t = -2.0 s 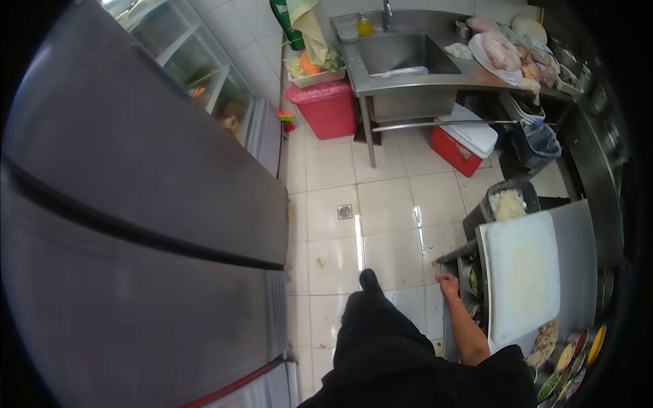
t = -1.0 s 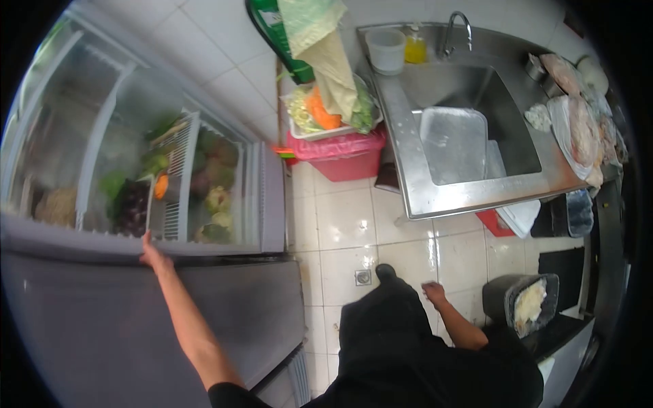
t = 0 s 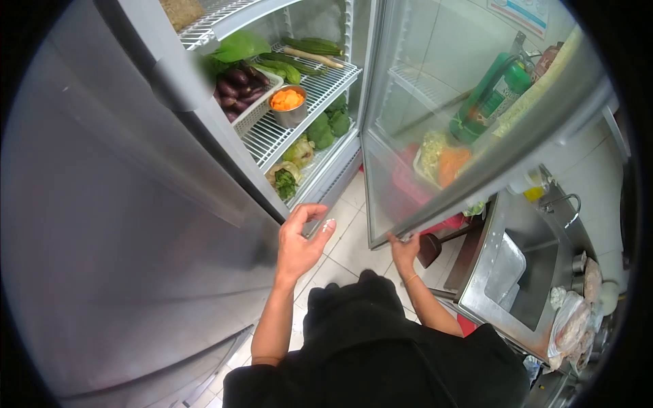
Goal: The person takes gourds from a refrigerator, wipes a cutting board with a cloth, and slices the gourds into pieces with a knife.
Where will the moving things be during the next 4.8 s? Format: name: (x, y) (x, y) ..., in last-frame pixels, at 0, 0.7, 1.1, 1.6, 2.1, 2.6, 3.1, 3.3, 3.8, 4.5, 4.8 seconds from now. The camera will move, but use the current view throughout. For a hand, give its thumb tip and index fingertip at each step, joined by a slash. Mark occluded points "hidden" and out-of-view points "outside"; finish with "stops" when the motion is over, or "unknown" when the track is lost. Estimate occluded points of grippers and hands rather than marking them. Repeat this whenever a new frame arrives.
long green ridged gourd: (291, 63) (291, 63) (294, 62) (300, 74) (288, 84) (302, 129) (316, 285) (317, 348) (331, 399) outside outside
pair of green ridged gourds: (314, 46) (314, 46) (314, 46) (314, 46) (313, 54) (330, 45) (354, 197) (387, 258) (330, 316) (255, 375) (231, 390)
left hand: (332, 223)/(324, 211) (320, 206)/(314, 208) (314, 168)/(311, 172) (308, 78)/(301, 80) (312, 106)/(298, 100) (318, 156)/(307, 155) (325, 316)/(316, 316) (333, 368)/(324, 370) (349, 398)/(344, 402) outside outside
right hand: (387, 234)/(404, 226) (331, 92)/(332, 79) (297, 70)/(302, 68) (315, 70)/(311, 75) (317, 57)/(321, 45) (331, 67)/(342, 60) (367, 222)/(375, 205) (413, 263)/(411, 251) (346, 277)/(339, 267) (276, 353)/(271, 346) (247, 388)/(243, 379)

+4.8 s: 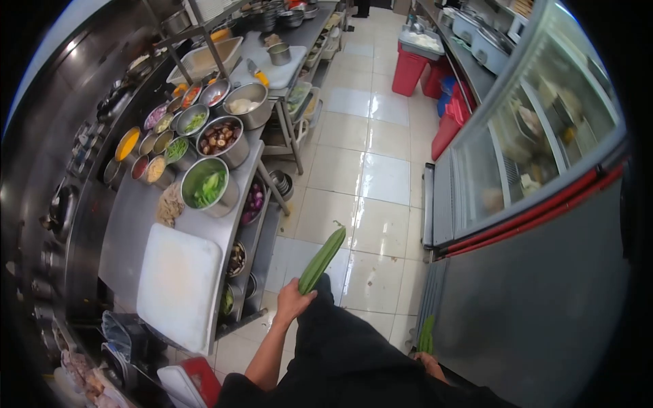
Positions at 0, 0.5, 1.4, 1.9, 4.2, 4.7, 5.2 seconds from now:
long green ridged gourd: (318, 265) (313, 135) (295, 43) (285, 49) (272, 49) (281, 47) (280, 59)
pair of green ridged gourds: (426, 337) (401, 216) (326, 42) (298, 35) (288, 39) stops
yellow-handled knife: (257, 72) (257, 72) (257, 72) (257, 72) hidden (274, 69) (269, 68)
left hand: (316, 293)/(302, 288) (321, 146)/(314, 148) (305, 34)/(302, 37) (296, 42)/(290, 46) (277, 82)/(281, 95) (295, 78)/(294, 81) (292, 75)/(299, 78)
right hand: (413, 363)/(418, 357) (398, 288)/(399, 292) (327, 54)/(330, 54) (303, 40)/(309, 40) (279, 51)/(280, 46) (280, 43)/(281, 41) (285, 53)/(275, 52)

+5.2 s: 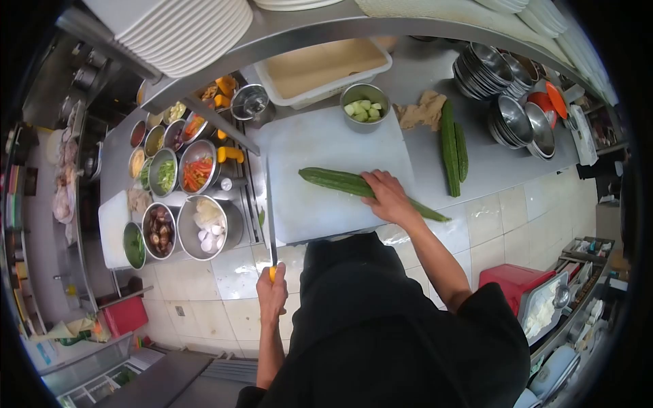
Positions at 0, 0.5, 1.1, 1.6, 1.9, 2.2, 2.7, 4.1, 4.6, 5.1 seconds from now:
yellow-handled knife: (271, 224) (284, 217) (290, 210) (291, 204) (295, 199) (277, 201) (255, 209) (284, 170) (281, 166) (290, 182)
small green gourd tip: hidden hidden hidden hidden (282, 172) (282, 172) hidden (231, 198) (194, 221) hidden
left hand: (280, 265)/(282, 276) (279, 257)/(289, 272) (285, 246)/(286, 262) (285, 235)/(288, 257) (284, 232)/(293, 258) (271, 245)/(282, 263) (264, 250)/(268, 264) (289, 216)/(282, 211) (294, 206)/(282, 207) (300, 220)/(286, 199)
right hand: (367, 200)/(365, 174) (319, 182)/(316, 162) (319, 183)/(318, 164) (318, 183)/(317, 166) (319, 181)/(318, 161) (295, 183)/(290, 158) (286, 185)/(286, 179) (230, 203)/(234, 192) (200, 233)/(193, 216) (401, 229)/(412, 223)

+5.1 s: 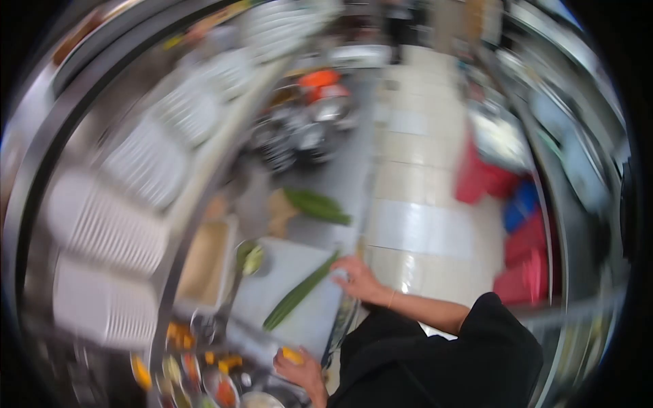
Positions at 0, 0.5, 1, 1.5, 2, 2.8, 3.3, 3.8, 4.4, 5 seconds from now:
yellow-handled knife: (263, 343) hidden hidden hidden hidden hidden (284, 353) stops
left hand: (300, 351)/(279, 352) (380, 324)/(372, 319) (432, 326)/(426, 317) (470, 321)/(464, 314) (530, 353)/(535, 341) unknown

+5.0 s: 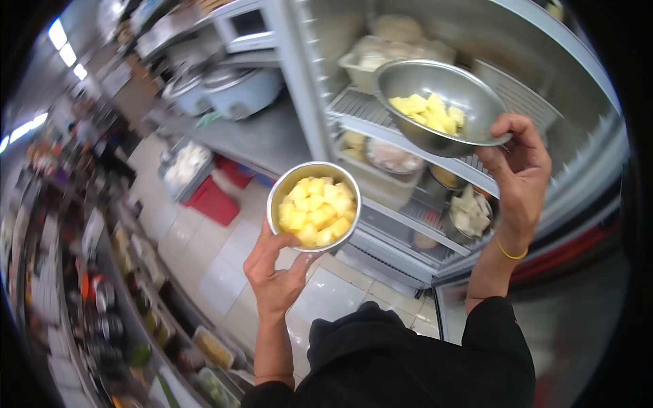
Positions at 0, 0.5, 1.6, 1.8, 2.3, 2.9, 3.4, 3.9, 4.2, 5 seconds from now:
steel cup of yellow chunks: (314, 207) (436, 116) (461, 134) (461, 134) hidden hidden hidden hidden hidden hidden
shallow steel bowl of yellow slices: (439, 107) (480, 93) (472, 104) (472, 104) hidden hidden hidden hidden hidden hidden
left hand: (310, 249)/(294, 237) (438, 134)/(427, 122) (332, 226)/(322, 211) (283, 305)/(280, 315) (271, 378)/(269, 382) (254, 356)/(254, 359) (231, 361)/(228, 361) (182, 382)/(183, 387) outside outside
right hand: (474, 146)/(492, 128) (496, 119)/(510, 116) (411, 246)/(413, 240) (386, 302)/(388, 302) (353, 329)/(357, 328) (343, 338)/(348, 335) (334, 332)/(341, 328) (285, 302)/(291, 296) (260, 291)/(265, 284) (176, 399)/(168, 399)

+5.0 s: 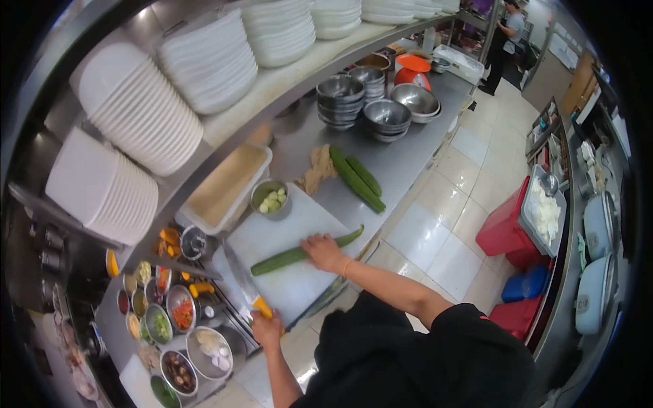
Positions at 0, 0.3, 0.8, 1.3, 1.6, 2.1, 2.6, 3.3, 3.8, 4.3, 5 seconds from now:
long green ridged gourd: (306, 252) (351, 226) (336, 186) (352, 195) stops
yellow-handled knife: (248, 286) (246, 285) (244, 285) (245, 287) (246, 288) (246, 284) (246, 288) (242, 287) (220, 326) (226, 355) (258, 374)
tan cloth: (318, 168) (318, 168) (318, 168) (316, 147) (321, 174) (314, 216) (322, 180) (310, 229) (257, 330) (245, 316) (296, 222)
left hand: (276, 312)/(260, 314) (276, 310)/(259, 314) (277, 310)/(259, 315) (275, 311)/(260, 316) (275, 310)/(259, 316) (274, 310)/(258, 314) (275, 309)/(258, 313) (266, 321)/(258, 322) (269, 372)/(260, 365) (281, 390)/(271, 388) (281, 378)/(269, 374)
right hand: (309, 261)/(305, 245) (349, 237)/(355, 224) (316, 191)/(319, 167) (313, 142)/(317, 139) (322, 179)/(322, 169) (314, 237)/(308, 211) (318, 173)/(323, 169) (311, 244)/(303, 224) (254, 327)/(247, 322) (255, 322)/(247, 318) (297, 221)/(295, 213)

